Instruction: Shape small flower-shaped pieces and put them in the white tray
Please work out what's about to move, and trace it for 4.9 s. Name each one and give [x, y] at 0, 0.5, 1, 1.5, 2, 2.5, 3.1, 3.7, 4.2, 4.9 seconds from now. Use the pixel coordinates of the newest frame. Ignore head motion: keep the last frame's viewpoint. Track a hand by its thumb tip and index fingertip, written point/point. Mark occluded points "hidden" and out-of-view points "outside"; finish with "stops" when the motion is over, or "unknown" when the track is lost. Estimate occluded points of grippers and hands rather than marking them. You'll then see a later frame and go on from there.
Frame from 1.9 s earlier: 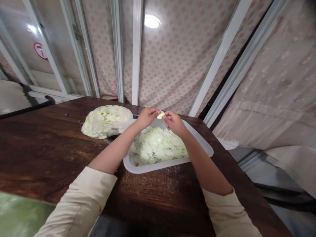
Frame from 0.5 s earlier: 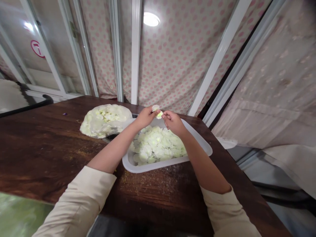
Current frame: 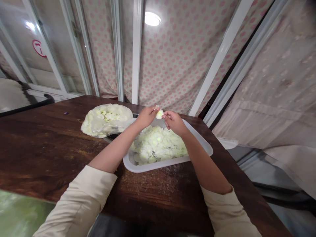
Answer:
left hand: [160, 108]/[155, 117] [162, 111]/[155, 116] [156, 121]/[155, 118] [162, 112]/[158, 117] [162, 111]/[157, 117] [162, 110]/[157, 118] [156, 106]/[156, 117] [161, 112]/[157, 116] stops

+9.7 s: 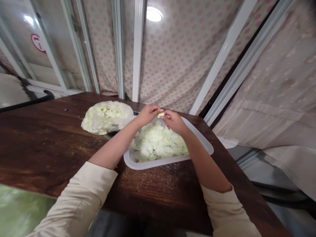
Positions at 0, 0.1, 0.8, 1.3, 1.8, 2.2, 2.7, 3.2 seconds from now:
left hand: [164, 110]/[158, 116] [164, 110]/[158, 116] [164, 110]/[153, 116] [161, 110]/[156, 114] [165, 111]/[161, 116] [163, 109]/[158, 117] [154, 103]/[152, 112] [165, 114]/[160, 116]
right hand: [160, 117]/[162, 119] [161, 117]/[163, 119] [160, 116]/[165, 120] [166, 112]/[167, 115] [165, 112]/[166, 115] [162, 113]/[164, 116] [161, 114]/[165, 117] [163, 116]/[164, 118]

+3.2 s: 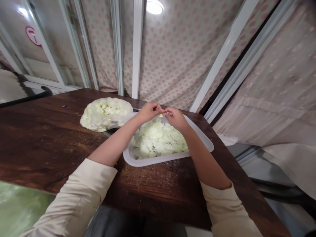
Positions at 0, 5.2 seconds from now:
left hand: [165, 111]/[160, 114] [161, 105]/[157, 112]

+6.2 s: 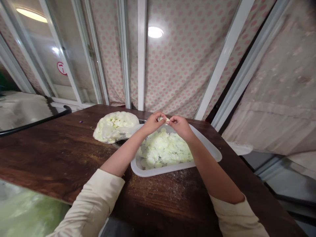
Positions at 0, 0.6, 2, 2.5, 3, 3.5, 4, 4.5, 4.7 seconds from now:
right hand: [166, 122]/[170, 125] [173, 114]/[174, 119] [167, 120]/[170, 123] [166, 121]/[169, 125] [166, 118]/[167, 125] [166, 120]/[167, 124] [168, 118]/[171, 127] stops

